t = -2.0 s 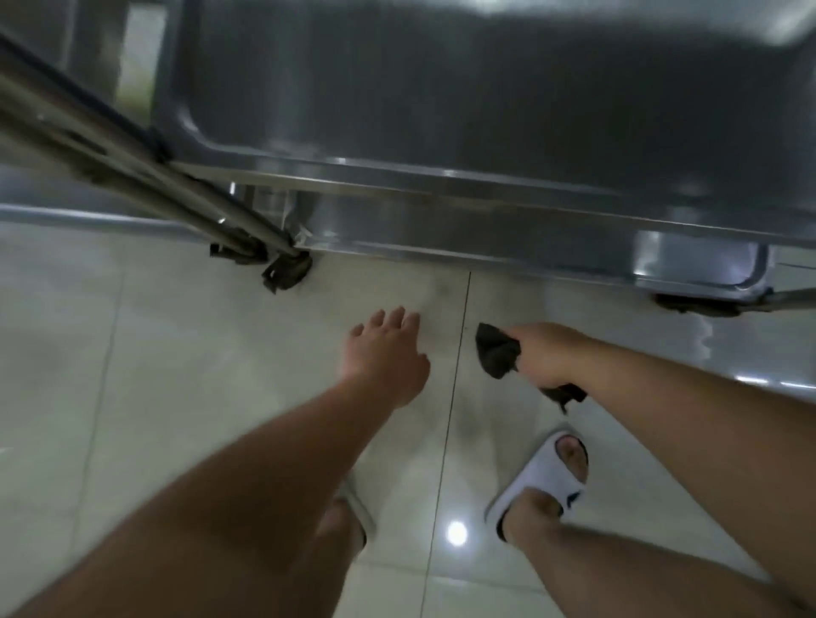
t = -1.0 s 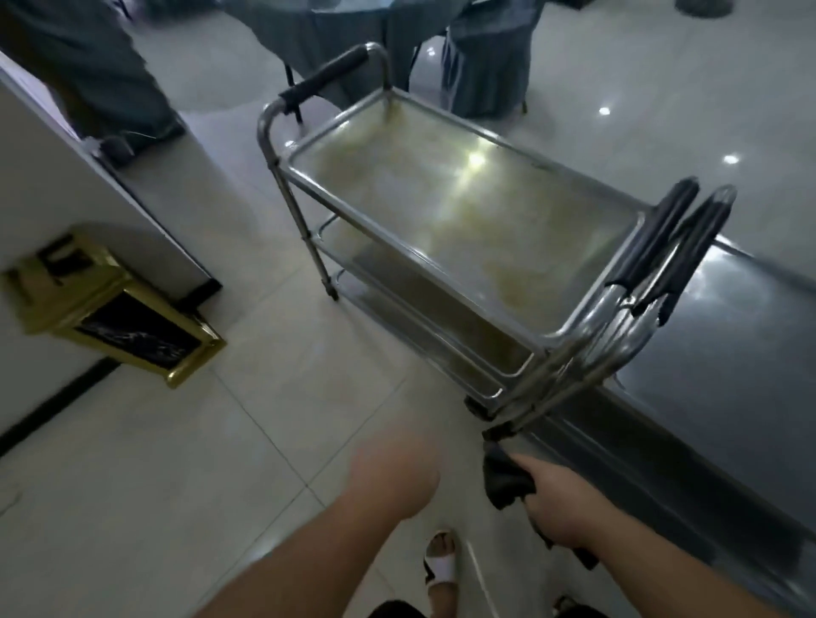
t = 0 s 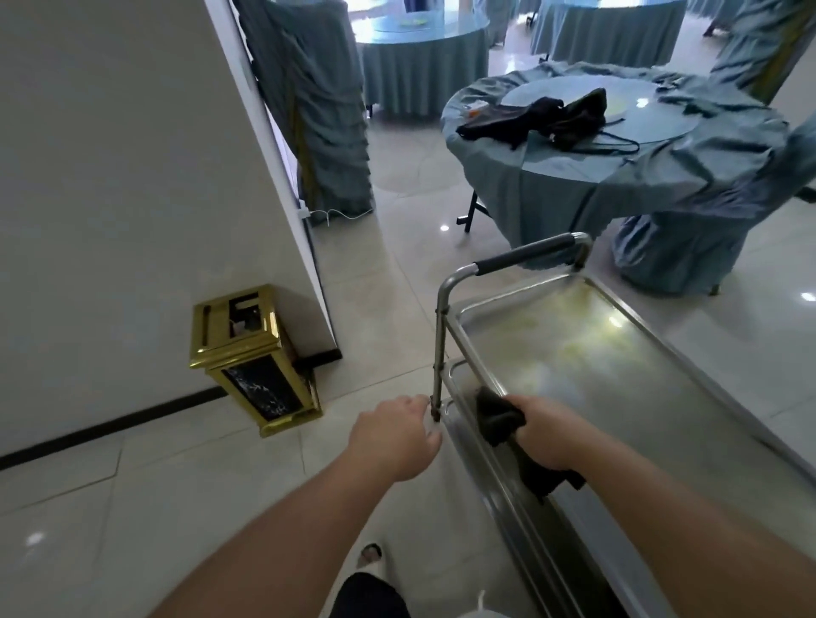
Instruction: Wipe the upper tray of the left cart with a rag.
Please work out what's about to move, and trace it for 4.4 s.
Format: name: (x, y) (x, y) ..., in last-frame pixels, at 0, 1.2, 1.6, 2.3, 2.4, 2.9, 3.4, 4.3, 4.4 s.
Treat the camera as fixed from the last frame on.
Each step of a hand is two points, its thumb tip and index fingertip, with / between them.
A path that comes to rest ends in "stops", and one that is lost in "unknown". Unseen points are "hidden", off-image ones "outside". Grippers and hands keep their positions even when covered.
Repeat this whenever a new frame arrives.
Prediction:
dark gray rag: (505, 424) (531, 302) (551, 278) (499, 323) (522, 318) (593, 286) (505, 336) (624, 324) (593, 332)
left hand: (440, 427)/(427, 398) (491, 268)/(494, 266) (545, 233)/(550, 240) (557, 252)/(569, 241) stops
right hand: (521, 429)/(493, 409) (537, 306)/(534, 291) (547, 289)/(558, 280) (459, 313)/(479, 306) (482, 305)/(503, 297) (557, 275)/(577, 274) (465, 326)/(487, 323) (589, 306)/(611, 308) (562, 314)/(584, 316)

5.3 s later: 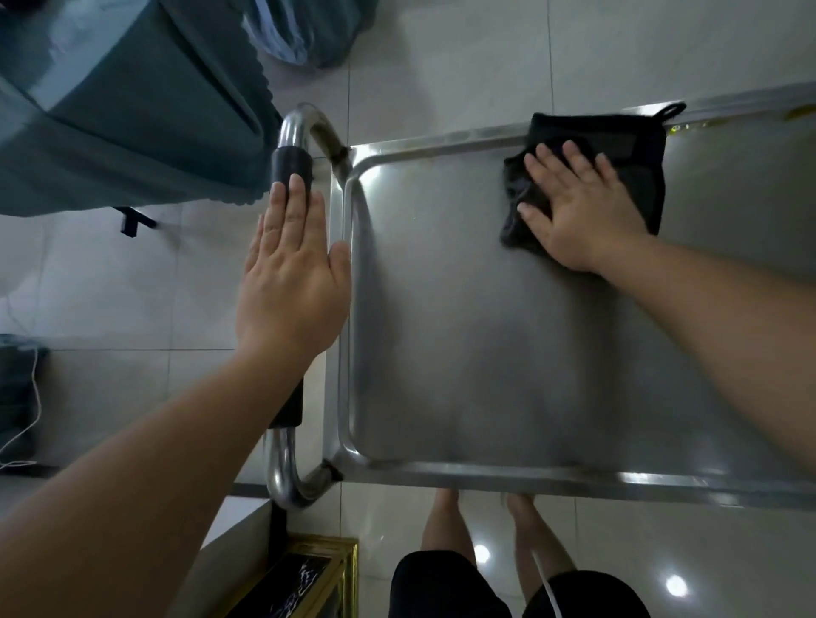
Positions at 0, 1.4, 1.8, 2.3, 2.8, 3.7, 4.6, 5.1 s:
dark gray rag: (589, 172) (726, 417) (739, 210) (751, 215) (613, 407) (692, 463) (724, 329) (412, 345)
left hand: (338, 236)/(308, 185) (339, 239)/(320, 193) (338, 240)/(324, 197) (335, 234)/(308, 184) stops
right hand: (522, 205)/(531, 159) (662, 469)/(647, 406) (666, 242)/(664, 190) (674, 235)/(682, 185) (536, 405)/(571, 359) (612, 442)/(669, 421) (655, 296)/(707, 270) (361, 389)/(357, 335)

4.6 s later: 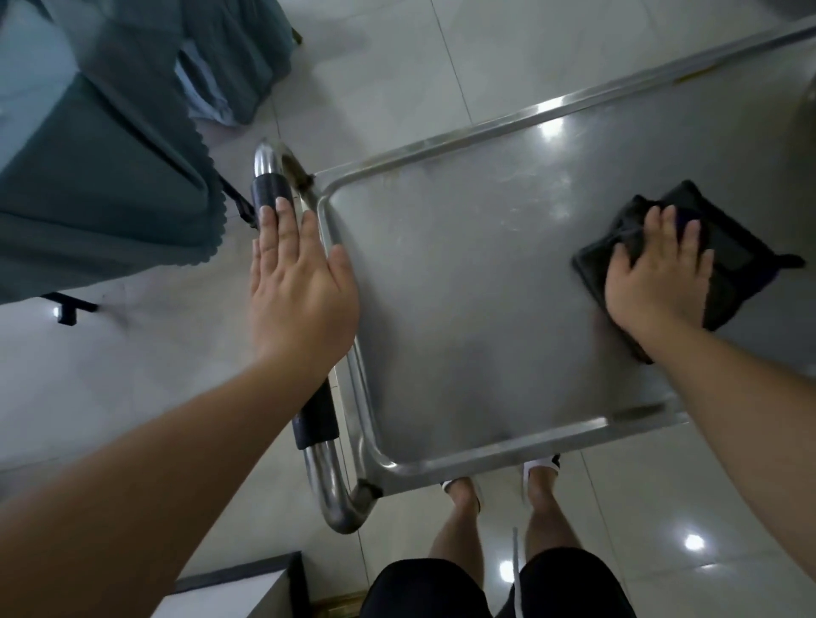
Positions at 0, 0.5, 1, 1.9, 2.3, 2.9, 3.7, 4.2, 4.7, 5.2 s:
dark gray rag: (682, 261) (418, 344) (656, 219) (655, 137) (428, 188) (636, 120) (367, 219) (440, 375) (571, 350) (741, 308)
left hand: (332, 241)/(297, 200) (333, 243)/(299, 204) (332, 242)/(295, 198) (334, 246)/(298, 212) (336, 245)/(299, 211) (332, 247)/(297, 211) (326, 244)/(292, 206) (335, 247)/(306, 203) (431, 306)/(415, 261) (598, 304)/(566, 268)
right hand: (620, 247)/(653, 218) (379, 398)/(363, 347) (599, 202)/(640, 178) (606, 127)/(642, 101) (377, 204)/(391, 163) (589, 126)/(606, 90) (326, 277)/(313, 231) (419, 441)/(394, 388) (540, 405)/(516, 352) (694, 355)/(676, 300)

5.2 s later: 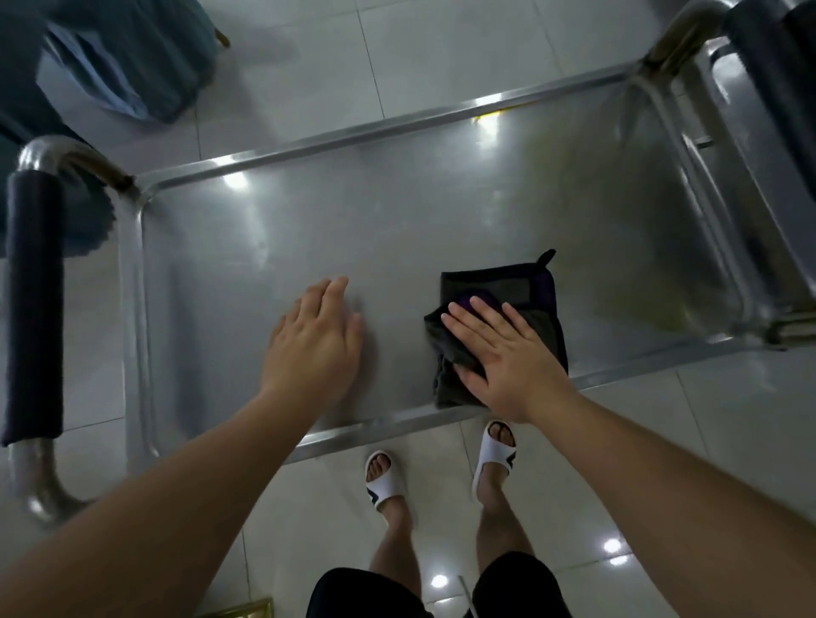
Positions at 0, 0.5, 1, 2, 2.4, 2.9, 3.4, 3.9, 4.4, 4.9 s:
dark gray rag: (497, 321) (624, 293) (696, 276) (591, 199) (436, 203) (549, 152) (443, 141) (619, 121) (429, 137) (626, 88)
left hand: (354, 312)/(340, 278) (407, 283)/(379, 256) (373, 289)/(336, 264) (371, 297)/(336, 266) stops
right hand: (459, 362)/(450, 312) (590, 336)/(574, 286) (648, 275)/(670, 237) (535, 202)/(562, 172) (427, 251)/(397, 216) (501, 136)/(536, 115) (413, 173)/(399, 138) (562, 119)/(588, 90) (407, 165)/(386, 127) (589, 98)/(605, 59)

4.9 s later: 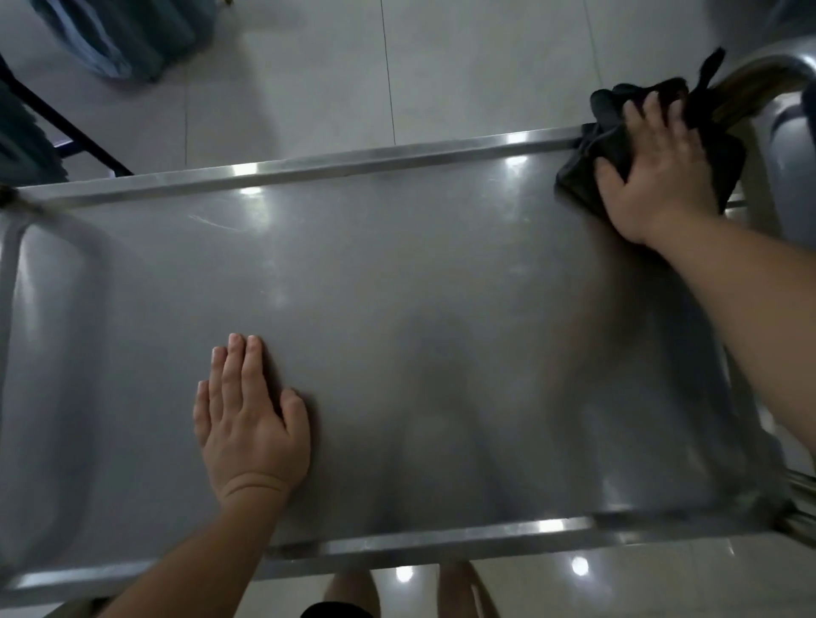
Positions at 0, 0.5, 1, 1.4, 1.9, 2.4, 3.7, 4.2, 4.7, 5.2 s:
dark gray rag: (653, 153) (688, 275) (713, 469) (633, 380) (571, 176) (536, 441) (389, 477) (326, 257) (293, 298) (304, 493)
left hand: (283, 391)/(246, 340) (288, 393)/(247, 339) (288, 391)/(248, 339) (288, 394)/(245, 341) (286, 391)/(246, 339) (285, 389)/(246, 339) (238, 386)/(232, 334) (195, 389)/(184, 340) (190, 392)/(182, 342) (186, 395)/(180, 342)
right hand: (601, 160)/(633, 106) (642, 283)/(689, 235) (654, 489)/(706, 440) (571, 403)/(599, 342) (519, 170)/(554, 118) (485, 495)/(497, 420) (341, 535)/(346, 456) (276, 291)/(297, 231) (229, 351)/(264, 277) (280, 583)/(248, 500)

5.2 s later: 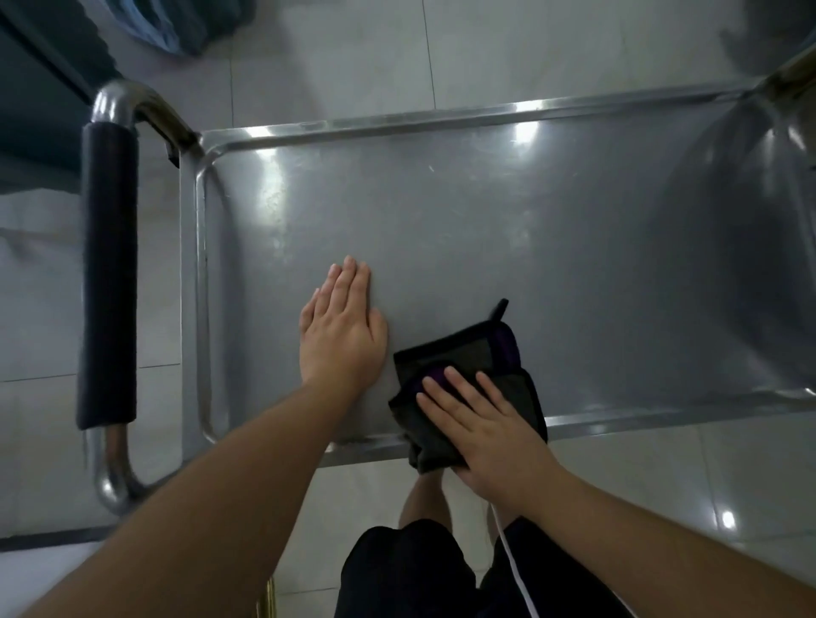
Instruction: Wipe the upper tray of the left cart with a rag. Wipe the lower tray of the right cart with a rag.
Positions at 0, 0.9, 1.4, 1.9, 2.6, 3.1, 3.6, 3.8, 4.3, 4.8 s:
dark gray rag: (467, 389) (535, 572) outside outside (329, 471) (287, 391) (334, 396) (425, 373) (306, 358) (447, 332)
left hand: (370, 306)/(358, 265) (450, 561)/(428, 501) outside outside (267, 504)/(250, 476) (257, 420)/(259, 432) (256, 420)/(265, 432) (257, 423)/(262, 436) (254, 423)/(255, 429) (254, 422)/(251, 430)
right hand: (449, 461)/(424, 393) (581, 588)/(552, 560) outside outside (350, 485)/(329, 465) (301, 395)/(284, 377) (309, 426)/(303, 391) (395, 382)/(403, 349) (268, 376)/(272, 343) (408, 324)/(435, 303)

